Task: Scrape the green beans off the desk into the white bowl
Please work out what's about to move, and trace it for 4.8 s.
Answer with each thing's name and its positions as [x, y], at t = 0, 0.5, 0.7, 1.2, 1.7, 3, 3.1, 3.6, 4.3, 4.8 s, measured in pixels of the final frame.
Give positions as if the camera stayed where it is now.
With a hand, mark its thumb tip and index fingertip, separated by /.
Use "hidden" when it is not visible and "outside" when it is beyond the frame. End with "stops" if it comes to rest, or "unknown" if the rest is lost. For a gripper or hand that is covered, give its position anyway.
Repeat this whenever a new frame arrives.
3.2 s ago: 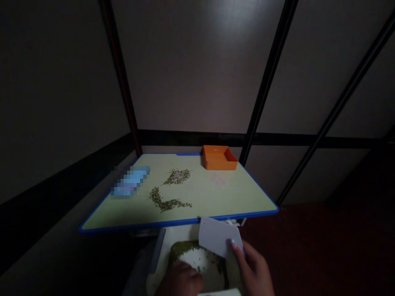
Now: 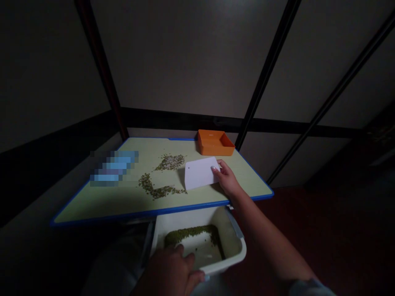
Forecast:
white plastic scraper: [202, 173] [202, 173] [202, 174] [203, 177] [201, 176] [200, 186] [201, 187] [200, 188] [202, 178] [202, 177]
left hand: [196, 273]/[192, 268] [198, 284]/[197, 284] [198, 281]/[197, 283] [199, 279]/[197, 279] [205, 287]/[199, 286] stops
right hand: [211, 167]/[212, 167] [210, 168]/[213, 167] [210, 168]/[213, 167] [210, 169]/[214, 169] [209, 171]/[213, 171] [207, 186]/[209, 180] [208, 186]/[210, 176] [209, 189]/[210, 176] [211, 180]/[212, 168] [209, 178]/[211, 167]

